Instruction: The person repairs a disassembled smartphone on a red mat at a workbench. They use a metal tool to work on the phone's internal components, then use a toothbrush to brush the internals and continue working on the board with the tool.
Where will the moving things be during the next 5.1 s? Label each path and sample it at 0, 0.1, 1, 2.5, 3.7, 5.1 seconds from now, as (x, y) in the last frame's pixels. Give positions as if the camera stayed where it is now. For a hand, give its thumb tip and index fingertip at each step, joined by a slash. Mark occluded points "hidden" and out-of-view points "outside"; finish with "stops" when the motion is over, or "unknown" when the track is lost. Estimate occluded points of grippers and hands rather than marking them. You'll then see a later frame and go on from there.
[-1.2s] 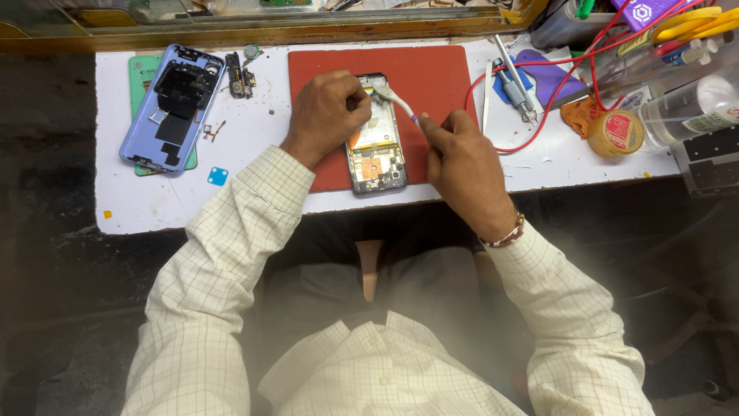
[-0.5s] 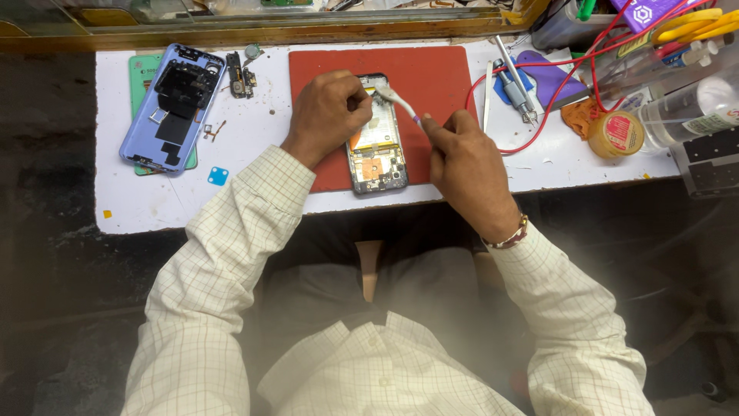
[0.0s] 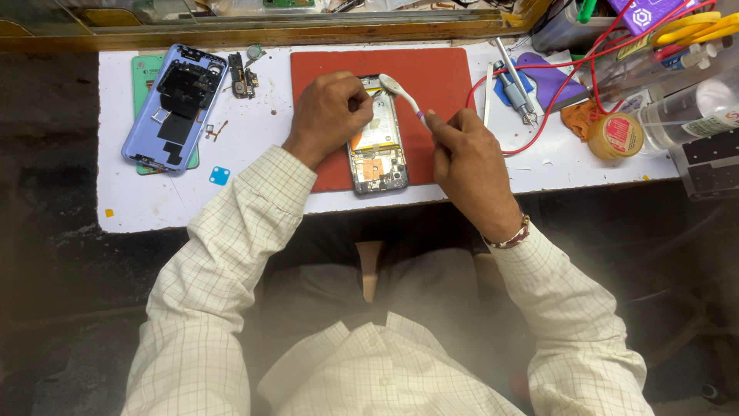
white and purple toothbrush: (424, 119) (416, 124) (409, 130) (477, 89) stops
slim silver metal tool: (512, 68) (512, 68) (512, 68) (541, 33) (435, 125) (422, 123)
right hand: (440, 143)/(426, 114) (432, 147)/(418, 119) (426, 155)/(412, 124) (549, 59)/(564, 13) (410, 123)/(411, 115) (401, 122)/(403, 111)

